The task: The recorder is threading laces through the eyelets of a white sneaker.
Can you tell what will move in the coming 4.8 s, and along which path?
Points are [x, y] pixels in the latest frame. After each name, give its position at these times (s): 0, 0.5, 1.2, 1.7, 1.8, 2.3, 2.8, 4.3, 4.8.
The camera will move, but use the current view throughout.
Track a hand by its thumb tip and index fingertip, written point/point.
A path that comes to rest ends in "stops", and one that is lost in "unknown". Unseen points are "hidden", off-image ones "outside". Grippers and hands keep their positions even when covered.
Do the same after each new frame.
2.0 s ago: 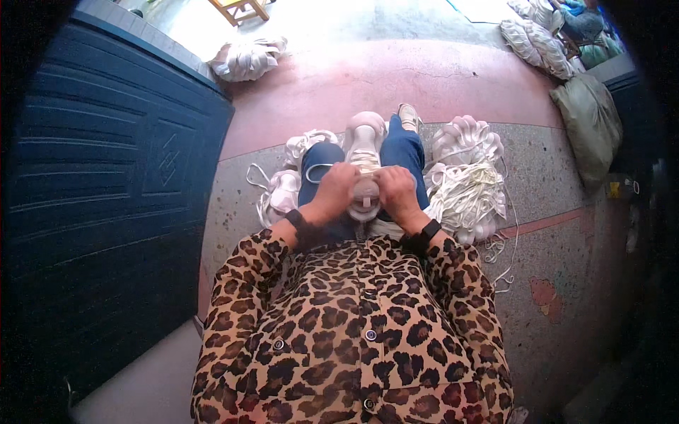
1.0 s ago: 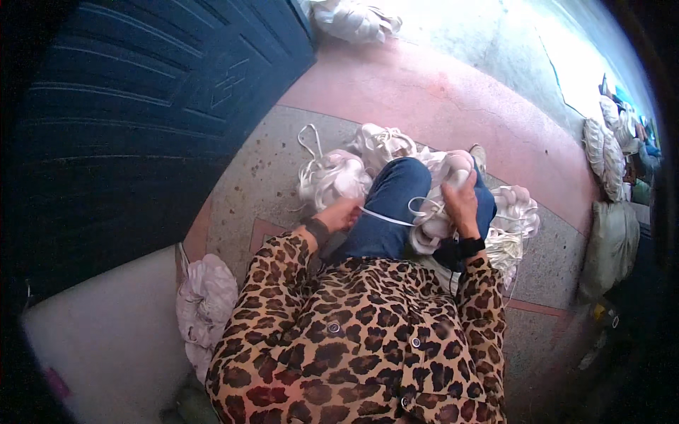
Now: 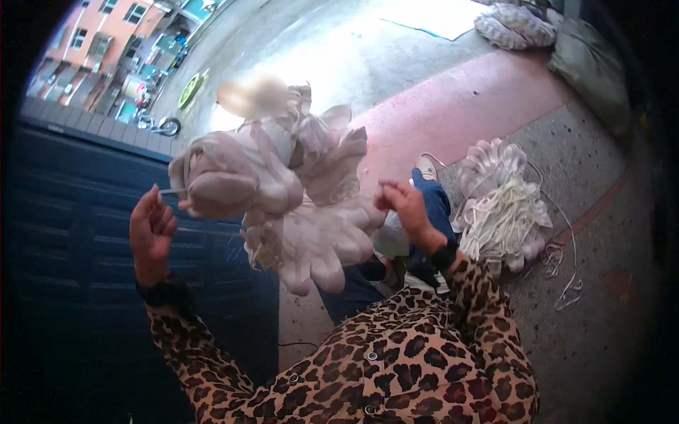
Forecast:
white and pink sneaker upper: [233, 178] [282, 231] [253, 199] [210, 196] [215, 210] hidden hidden hidden hidden
bundle of white and pink shoe uppers: [310, 207] [355, 231] [356, 206] [280, 173] [273, 181] [276, 226] [279, 225] [296, 237] [305, 244]
white and pink sneaker upper: hidden hidden hidden hidden hidden [336, 210] [361, 215] [376, 219] [370, 209]
left hand: [154, 192]/[153, 207] [160, 263]/[165, 280] [143, 183]/[143, 198] [163, 194]/[166, 210] [170, 210]/[174, 225] [290, 275]/[290, 270] [303, 224]/[308, 219] [339, 229]/[334, 230] [349, 232]/[345, 230]
right hand: [383, 191]/[375, 188] [384, 173]/[385, 173] [376, 135]/[362, 144] [341, 123]/[332, 132] [335, 131]/[329, 143] [320, 203]/[320, 212] [343, 224]/[342, 225] [374, 208]/[369, 205] [377, 219]/[377, 206]

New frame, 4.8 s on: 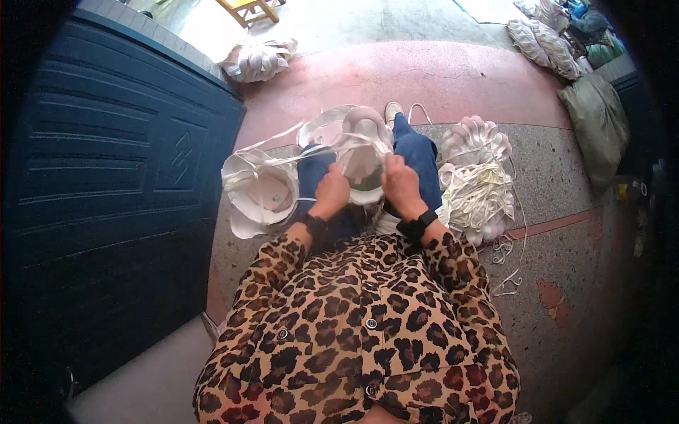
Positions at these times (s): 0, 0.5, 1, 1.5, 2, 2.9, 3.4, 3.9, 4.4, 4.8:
white flat shoelace: [345, 142] [342, 144] [354, 140] [364, 145] [350, 147] [369, 146] [368, 145] [341, 140] [337, 146] [373, 145]
left hand: [340, 176]/[334, 172] [330, 175]/[329, 163] [300, 155]/[302, 148] [142, 185]/[145, 176] [179, 171]/[184, 170] [182, 164]/[187, 157] [128, 151]/[135, 132] [142, 144]/[147, 136] [231, 133]/[234, 137] [368, 151]/[371, 161]
right hand: [382, 173]/[385, 158] [384, 161]/[387, 152] [402, 122]/[398, 121] [495, 167]/[498, 162] [538, 200]/[534, 207] [568, 233]/[566, 230] [505, 179]/[499, 172] [391, 150]/[392, 151] [384, 150]/[385, 145] [384, 152]/[388, 149]

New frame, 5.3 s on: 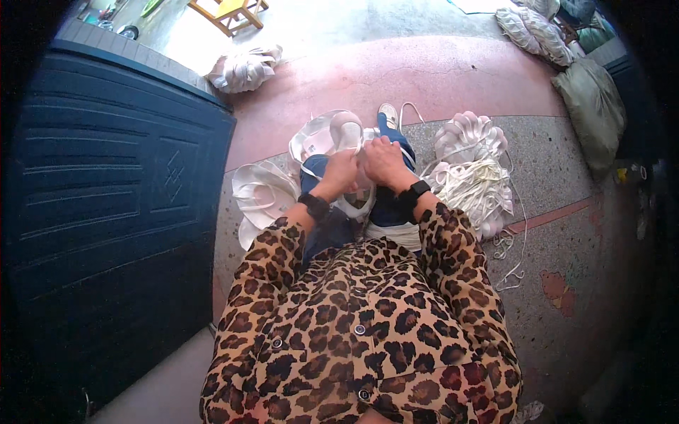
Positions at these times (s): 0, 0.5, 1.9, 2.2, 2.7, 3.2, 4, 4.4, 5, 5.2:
white flat shoelace: [358, 153] [363, 154] [447, 177] [375, 162] [346, 142] stops
left hand: [356, 160]/[360, 167] [364, 161]/[360, 166] [349, 125]/[345, 130] [332, 154]/[335, 161] [330, 157]/[332, 163] [328, 146]/[328, 150] [333, 147]/[330, 150] [335, 144]/[332, 148] stops
right hand: [368, 160]/[371, 151] [370, 158]/[370, 149] [617, 248]/[617, 235] [418, 151]/[412, 157] [352, 147]/[357, 142] [349, 143]/[354, 146] stops

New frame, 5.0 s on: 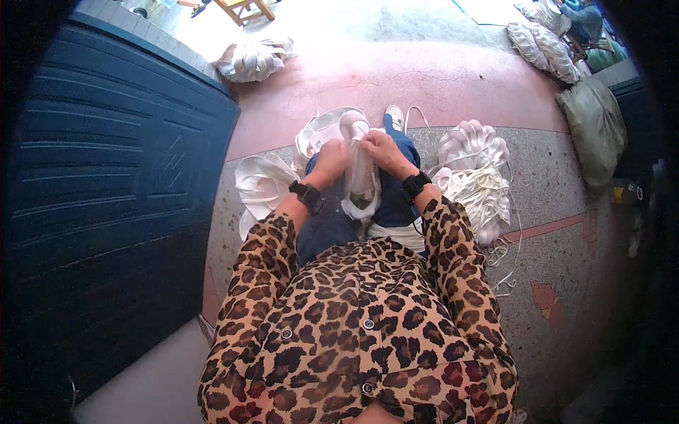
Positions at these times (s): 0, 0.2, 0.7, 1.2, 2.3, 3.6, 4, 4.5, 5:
white flat shoelace: [358, 140] [357, 139] [360, 150] [356, 148] [372, 154] [470, 125] [476, 116] [373, 146] [371, 146]
left hand: [347, 144]/[345, 149] [351, 144]/[346, 149] [354, 160]/[351, 150] [352, 154]/[354, 150] [368, 160]/[367, 163] [351, 122]/[346, 121] [393, 162]/[394, 159] [157, 131]/[162, 131] [346, 162]/[345, 165]
right hand: [362, 144]/[365, 144] [362, 143]/[365, 144] [359, 156]/[361, 160] [357, 151]/[362, 157] [379, 160]/[370, 157] [639, 200]/[638, 187] [634, 193]/[633, 183] [515, 149]/[511, 143] [386, 156]/[386, 155]

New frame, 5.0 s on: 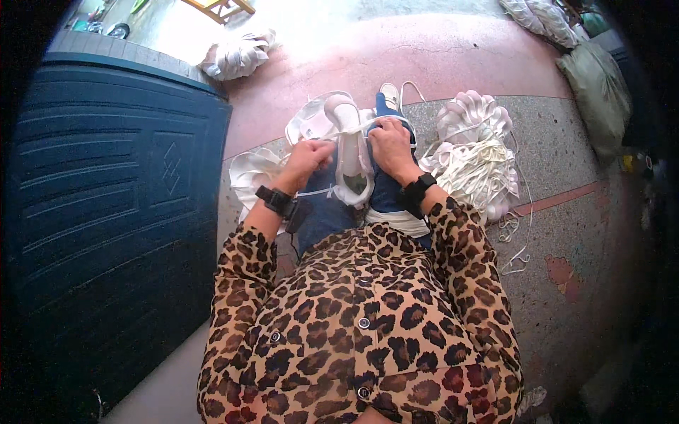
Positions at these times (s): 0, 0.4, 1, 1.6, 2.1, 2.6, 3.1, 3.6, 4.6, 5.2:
white flat shoelace: [355, 130] [349, 132] [350, 134] [353, 135] [364, 130] [365, 127] [430, 141] [461, 149] [351, 136] [430, 144]
left hand: [332, 149]/[333, 152] [334, 148]/[333, 149] [342, 149]/[335, 148] [339, 153]/[338, 150] [354, 136]/[347, 133] [354, 130]/[350, 123] [376, 136]/[371, 125] [370, 116]/[374, 113] [322, 142]/[321, 139] [340, 132]/[340, 127]
right hand: [372, 138]/[373, 137] [368, 141]/[366, 140] [364, 144]/[370, 140] [370, 147]/[371, 143] [365, 144]/[364, 143] [360, 151]/[359, 146] [548, 137]/[549, 137] unknown

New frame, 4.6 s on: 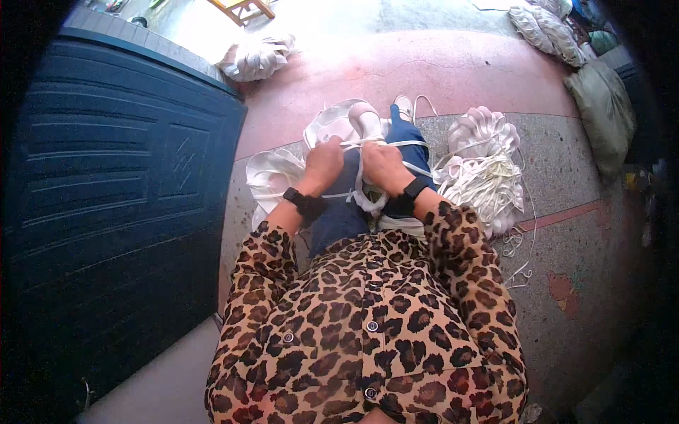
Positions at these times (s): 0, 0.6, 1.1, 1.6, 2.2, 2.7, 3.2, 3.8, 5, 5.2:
white flat shoelace: [368, 144] [454, 152] [467, 159] [460, 163] [448, 170] [359, 154] [366, 146] [371, 151] [383, 143] [379, 149]
left hand: [338, 148]/[337, 146] [357, 139]/[357, 134] [377, 130]/[378, 128] [373, 131]/[373, 133] [377, 136]/[380, 127] [214, 145]/[220, 146] [317, 150]/[320, 151] [361, 161]/[359, 162] [364, 154]/[365, 157] [365, 159]/[364, 158]
right hand: [368, 158]/[370, 157] [654, 201]/[647, 222] unknown

